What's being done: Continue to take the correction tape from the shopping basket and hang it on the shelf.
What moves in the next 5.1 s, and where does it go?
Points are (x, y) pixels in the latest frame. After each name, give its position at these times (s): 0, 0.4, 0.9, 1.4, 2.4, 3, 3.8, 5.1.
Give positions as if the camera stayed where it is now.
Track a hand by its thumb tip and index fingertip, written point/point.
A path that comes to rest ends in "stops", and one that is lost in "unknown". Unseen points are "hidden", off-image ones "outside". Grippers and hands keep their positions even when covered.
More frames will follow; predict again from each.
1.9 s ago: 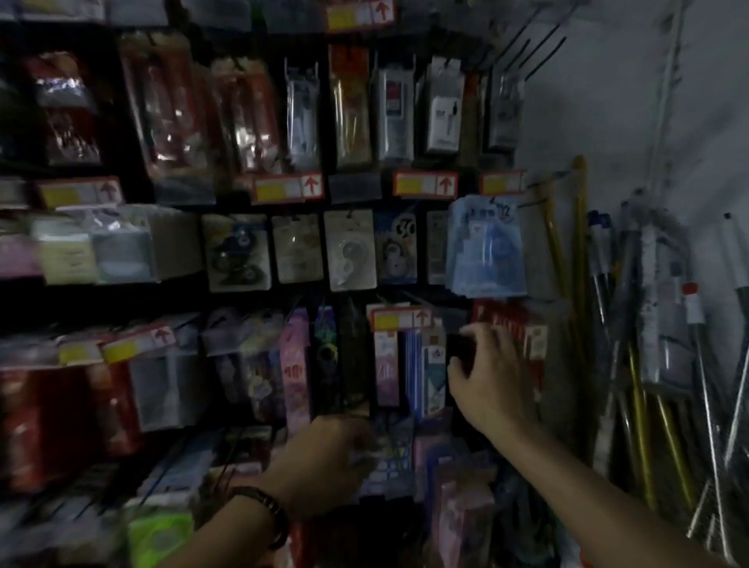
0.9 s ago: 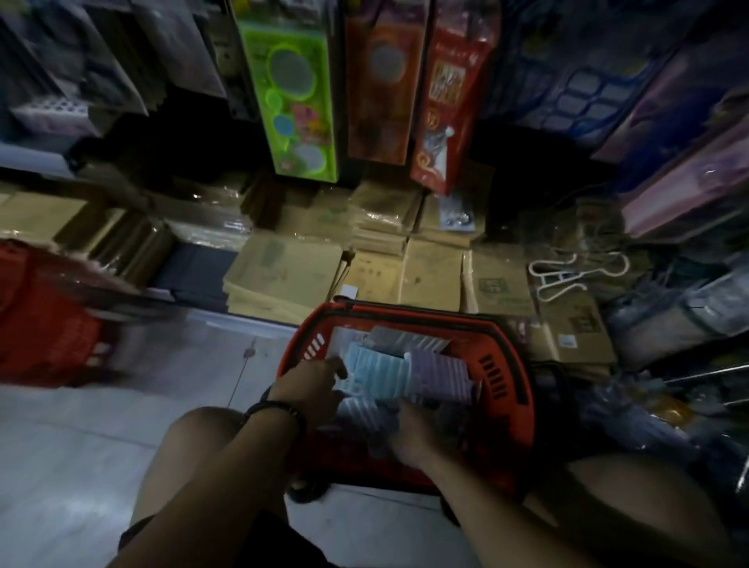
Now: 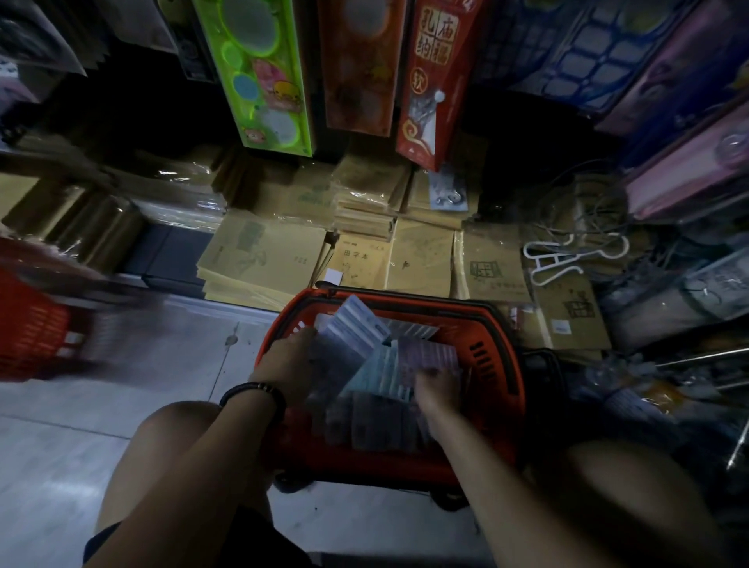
purple correction tape pack: (427, 361) (430, 361) (423, 352) (445, 319) hidden hidden hidden hidden
light blue correction tape pack: (344, 345) (341, 332) (342, 326) (365, 292) hidden hidden hidden hidden
left hand: (323, 362)/(318, 341) (320, 356)/(317, 332) (335, 349)/(343, 324) (397, 334)/(385, 307) unknown
right hand: (412, 362)/(415, 373) (402, 363)/(404, 368) (414, 389)/(415, 378) (451, 354)/(453, 359) unknown

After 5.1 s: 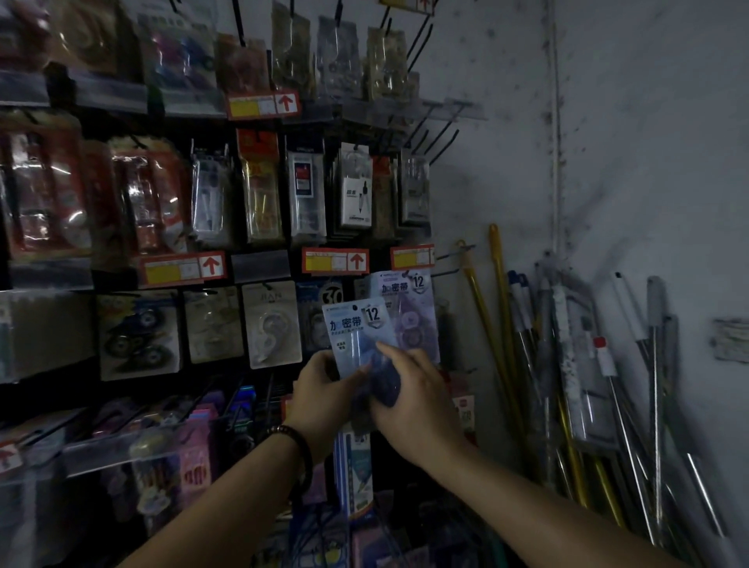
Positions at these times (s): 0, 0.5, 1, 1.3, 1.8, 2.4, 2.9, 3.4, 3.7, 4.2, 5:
light blue correction tape pack: (365, 357) (414, 319) (407, 319) stops
left hand: (367, 365)/(354, 360) (337, 396)/(327, 388) (339, 396)/(328, 395) (323, 422)/(318, 423) outside outside outside outside outside outside outside
right hand: (365, 391)/(380, 338) (404, 337)/(424, 304) (403, 343)/(413, 312) (405, 343)/(406, 328) (336, 498)/(341, 484) outside outside outside outside outside outside

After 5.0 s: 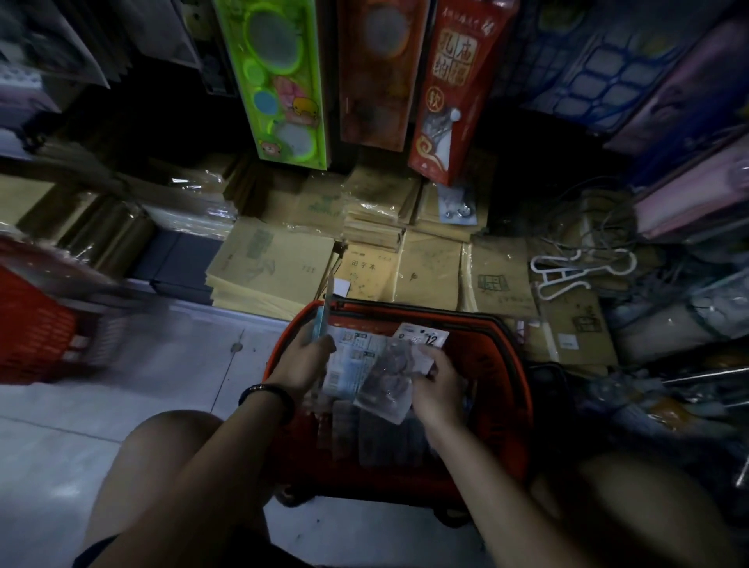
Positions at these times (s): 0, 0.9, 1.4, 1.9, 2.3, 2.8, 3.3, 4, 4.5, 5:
teal correction tape pack: (323, 314) (510, 127) hidden hidden hidden hidden hidden hidden hidden hidden
grey correction tape pack: (399, 372) (615, 192) hidden hidden hidden hidden hidden hidden hidden hidden
left hand: (337, 342)/(347, 336) (520, 178)/(481, 161) unknown
right hand: (415, 377)/(411, 348) (688, 188)/outside unknown

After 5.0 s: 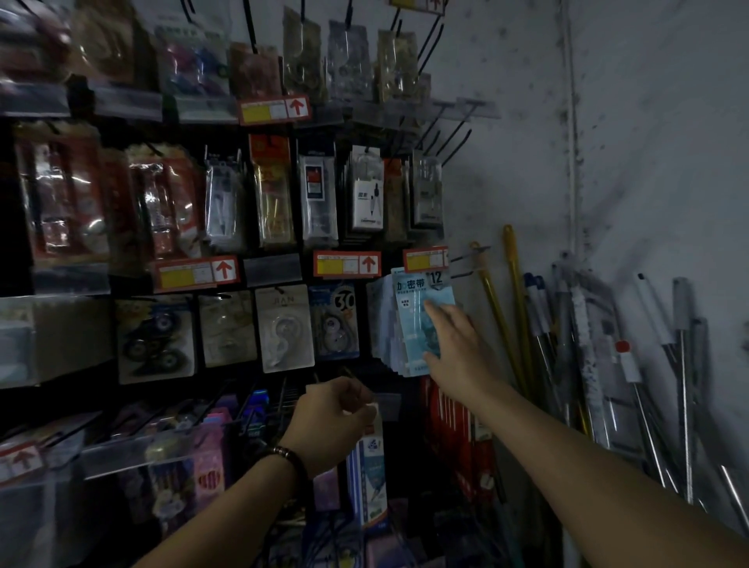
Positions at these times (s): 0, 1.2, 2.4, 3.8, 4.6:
left hand: (369, 404)/(370, 403) (293, 553)/(291, 554) outside outside outside
right hand: (427, 354)/(431, 297) (404, 416)/(410, 388) outside outside outside

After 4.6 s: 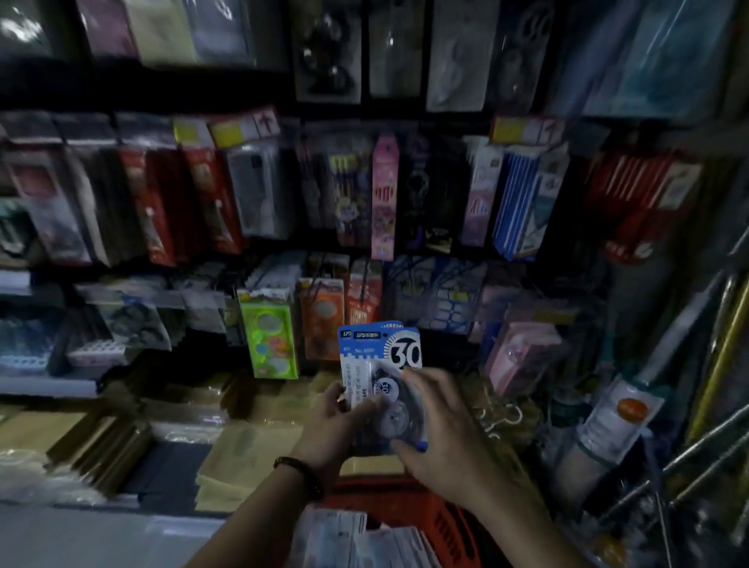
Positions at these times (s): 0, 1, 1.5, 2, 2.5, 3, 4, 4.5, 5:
blue 30 pack, grey correction tape: (384, 389) (544, 70) (595, 11) (571, 24) (573, 8) outside hidden hidden hidden
blue 30 pack, grey correction tape: (357, 384) (430, 119) (456, 83) (453, 82) (469, 74) (521, 71) (550, 53) stops
left hand: (381, 402)/(373, 388) (431, 120)/(430, 94) (460, 81)/(455, 50) (458, 79)/(453, 52) (475, 69)/(473, 41) (522, 69)/(515, 55) (481, 103)/(479, 89) (443, 176)/(443, 164) (357, 441)/(358, 431)
right hand: (395, 439)/(401, 369) (505, 130)/(553, 41) (565, 69)/outside (548, 80)/outside (532, 51)/(555, 7) (521, 106)/(549, 11) (554, 75)/outside (529, 98)/(538, 66) (403, 403)/(404, 389)

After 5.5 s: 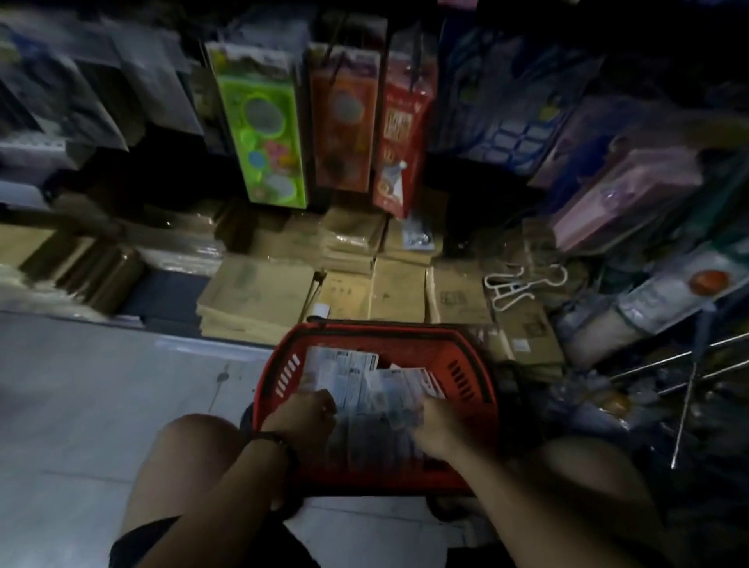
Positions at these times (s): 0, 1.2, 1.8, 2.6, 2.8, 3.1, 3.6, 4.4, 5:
blue 30 pack, purple correction tape: hidden (416, 384) (413, 352) (457, 228) (575, 95) outside hidden hidden hidden
blue 30 pack, purple correction tape: (394, 392) (406, 377) (395, 348) (377, 218) (425, 115) outside outside hidden hidden
left hand: (335, 420)/(336, 413) (356, 405)/(353, 401) (398, 417)/(379, 357) (422, 261)/(430, 245) (499, 163)/(484, 125) outside unknown
right hand: (400, 421)/(407, 423) (401, 382)/(412, 385) (378, 373)/(389, 364) (437, 302)/(478, 209) (508, 211)/(570, 68) outside unknown

